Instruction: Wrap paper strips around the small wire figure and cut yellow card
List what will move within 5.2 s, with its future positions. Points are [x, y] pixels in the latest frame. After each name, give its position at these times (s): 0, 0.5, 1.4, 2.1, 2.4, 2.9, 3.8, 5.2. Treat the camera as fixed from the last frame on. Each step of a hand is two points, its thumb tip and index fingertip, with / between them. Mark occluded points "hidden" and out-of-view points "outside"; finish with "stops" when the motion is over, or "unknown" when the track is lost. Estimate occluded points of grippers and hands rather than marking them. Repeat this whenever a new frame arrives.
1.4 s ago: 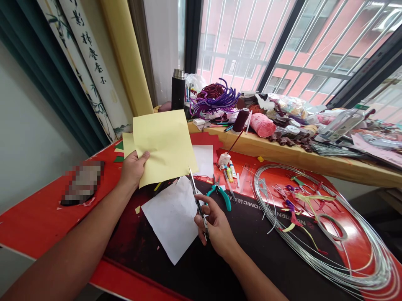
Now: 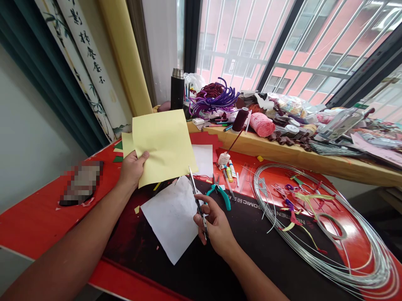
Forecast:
large yellow card sheet: [163, 146] [163, 146] [165, 146] [166, 148] [160, 144] [162, 138] [175, 134] [173, 139]
left hand: [150, 152]/[149, 151] [150, 152]/[149, 151] [152, 153]/[151, 152] [152, 153]/[152, 152] [148, 150]/[146, 150] [151, 140]/[147, 141] [163, 134]/[164, 133] [164, 141]/[163, 140]

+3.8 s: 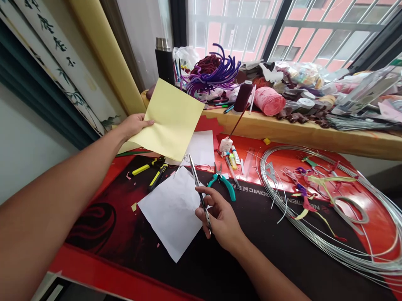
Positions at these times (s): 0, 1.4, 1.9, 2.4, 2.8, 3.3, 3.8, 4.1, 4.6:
large yellow card sheet: [170, 121] [168, 127] [167, 127] [168, 128] [168, 129] [169, 128] [169, 128] [170, 129] [160, 123]
left hand: [156, 123]/[157, 122] [158, 131]/[157, 129] [157, 130]/[156, 129] unknown

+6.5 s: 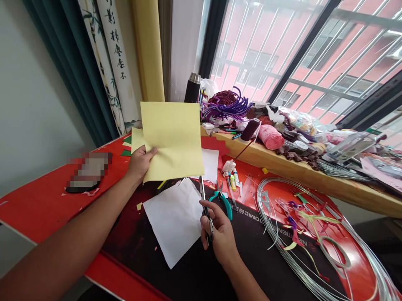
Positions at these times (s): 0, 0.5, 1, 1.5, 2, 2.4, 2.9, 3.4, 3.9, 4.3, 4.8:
large yellow card sheet: [173, 140] [166, 141] [175, 143] [178, 147] [181, 149] [182, 151] [182, 151] [174, 145] [178, 150] [194, 176] [214, 176]
scissors: [205, 208] [203, 206] [204, 209] [204, 208] [205, 207] [206, 206] [206, 206] [204, 207] [212, 204] [219, 220] [231, 217]
left hand: [161, 148]/[158, 148] [156, 148]/[154, 147] [163, 151]/[161, 151] [166, 154]/[164, 153] [170, 154]/[167, 155] [171, 155]/[168, 155] [171, 156]/[168, 156] [164, 152]/[162, 152] [167, 153]/[165, 153] [180, 171]/[180, 166] [180, 189]/[182, 177]
right hand: [201, 214]/[197, 203] [199, 218]/[196, 204] [201, 218]/[197, 202] [202, 217]/[197, 201] [202, 216]/[199, 201] [199, 216]/[200, 201] [200, 215]/[199, 201] [201, 217]/[197, 203] [207, 211]/[203, 199] [212, 206]/[208, 201] [227, 200]/[228, 205]

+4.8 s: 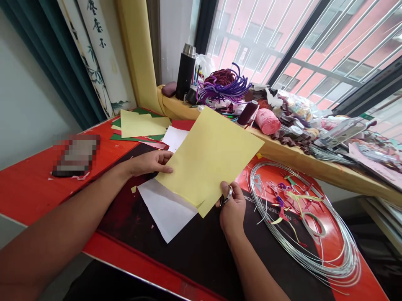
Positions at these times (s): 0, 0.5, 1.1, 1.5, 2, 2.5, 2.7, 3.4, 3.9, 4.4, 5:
large yellow card sheet: [209, 159] [213, 154] [181, 116] [156, 100] [195, 142] [194, 146] [201, 163] [215, 158] [176, 124] [183, 130] [190, 132]
scissors: [225, 197] [219, 202] [202, 188] [194, 191] [203, 193] [214, 194] [213, 200] [217, 199] [199, 188] [186, 196] [183, 196]
left hand: [174, 172]/[177, 160] [174, 154]/[174, 149] [156, 132]/[152, 132] [147, 126]/[140, 132] [161, 141]/[160, 139] [162, 142]/[160, 139] [167, 151]/[168, 147] [181, 158]/[183, 158] [152, 130]/[150, 131] [156, 132]/[155, 136] [160, 134]/[161, 137]
right hand: [222, 182]/[223, 187] [213, 185]/[216, 197] [199, 193]/[196, 185] [193, 200]/[192, 184] [203, 192]/[199, 181] [215, 183]/[211, 182] [209, 186]/[209, 194] [211, 186]/[212, 194] [195, 195]/[194, 184] [188, 209]/[183, 189] [185, 212]/[181, 191]

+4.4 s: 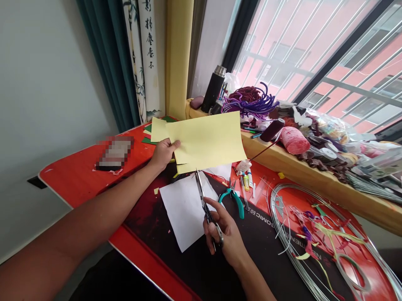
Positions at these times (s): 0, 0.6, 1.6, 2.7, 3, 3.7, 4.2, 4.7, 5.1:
large yellow card sheet: [207, 141] [213, 144] [217, 146] stops
left hand: [184, 141]/[180, 143] [187, 143]/[186, 145] [190, 146]/[187, 148] stops

